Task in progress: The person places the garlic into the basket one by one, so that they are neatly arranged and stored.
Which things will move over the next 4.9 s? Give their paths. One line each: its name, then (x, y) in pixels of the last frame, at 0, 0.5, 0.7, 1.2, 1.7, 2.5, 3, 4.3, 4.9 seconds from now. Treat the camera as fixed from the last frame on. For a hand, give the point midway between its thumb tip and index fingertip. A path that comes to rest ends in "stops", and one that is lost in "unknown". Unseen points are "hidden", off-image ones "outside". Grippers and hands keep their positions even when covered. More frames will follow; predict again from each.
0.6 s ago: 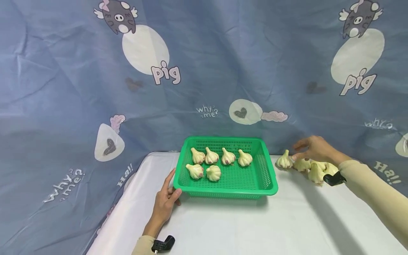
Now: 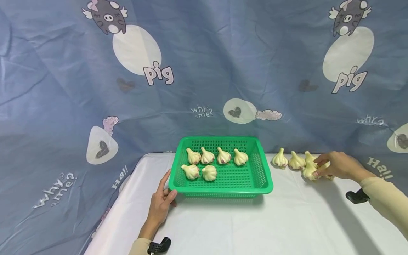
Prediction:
garlic bulb: (310, 171) (310, 171) (310, 171) (310, 172) (310, 173) (303, 159) (289, 151) (232, 155) (225, 163)
right hand: (308, 168) (307, 174) (307, 174) (308, 174) (309, 176) (302, 162) (287, 154) (231, 157) (224, 165)

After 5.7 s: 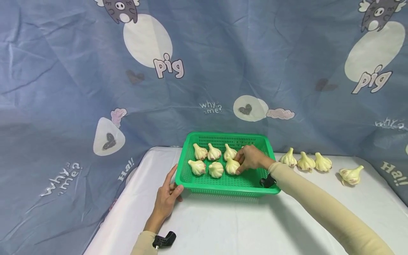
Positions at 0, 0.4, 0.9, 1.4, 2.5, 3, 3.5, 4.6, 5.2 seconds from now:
garlic bulb: (351, 176) (351, 176) (351, 176) (351, 176) (351, 176) (351, 176) (353, 177) (335, 158) (311, 152)
right hand: (231, 168) (231, 168) (231, 167) (238, 159) (347, 162) (354, 174) (347, 178) (328, 157) (302, 151)

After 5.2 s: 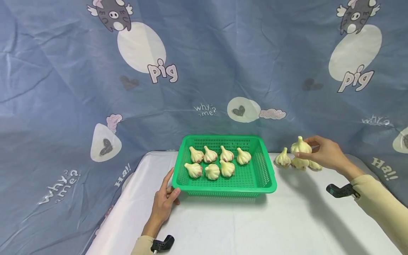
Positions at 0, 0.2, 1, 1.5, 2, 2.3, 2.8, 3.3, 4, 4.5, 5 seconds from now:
garlic bulb: (301, 148) (292, 146) (260, 149) (248, 158) (245, 164) (246, 165) (245, 166) (243, 169) stops
right hand: (294, 149) (285, 147) (255, 150) (243, 158) (241, 165) (243, 165) (242, 167) (239, 169) stops

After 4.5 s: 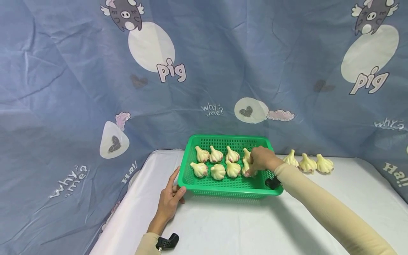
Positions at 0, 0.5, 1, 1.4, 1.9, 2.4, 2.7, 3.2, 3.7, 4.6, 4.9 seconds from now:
garlic bulb: (291, 160) (291, 160) (291, 160) (291, 160) (291, 160) (291, 160) (291, 167) (288, 163) (287, 163) (294, 151) (291, 145)
right hand: (245, 173) (245, 170) (255, 158) (271, 152) (290, 164) (290, 170) (287, 170) (286, 168) (285, 163) (285, 152) (280, 146)

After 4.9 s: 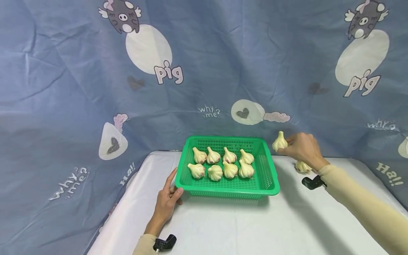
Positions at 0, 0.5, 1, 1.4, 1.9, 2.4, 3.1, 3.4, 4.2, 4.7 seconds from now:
garlic bulb: (280, 143) (259, 142) (233, 151) (213, 162) (202, 173) (200, 176) (200, 179) (197, 181) stops
right hand: (276, 146) (257, 145) (231, 153) (212, 164) (200, 174) (198, 178) (197, 181) (196, 185) (194, 184) (196, 178)

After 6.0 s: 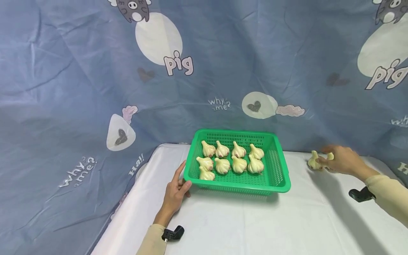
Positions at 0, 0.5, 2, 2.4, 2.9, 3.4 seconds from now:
garlic bulb: (316, 161) (316, 161) (300, 154) (292, 149) (277, 146) (260, 151)
right hand: (314, 155) (315, 162) (298, 157) (289, 151) (275, 149) (258, 154)

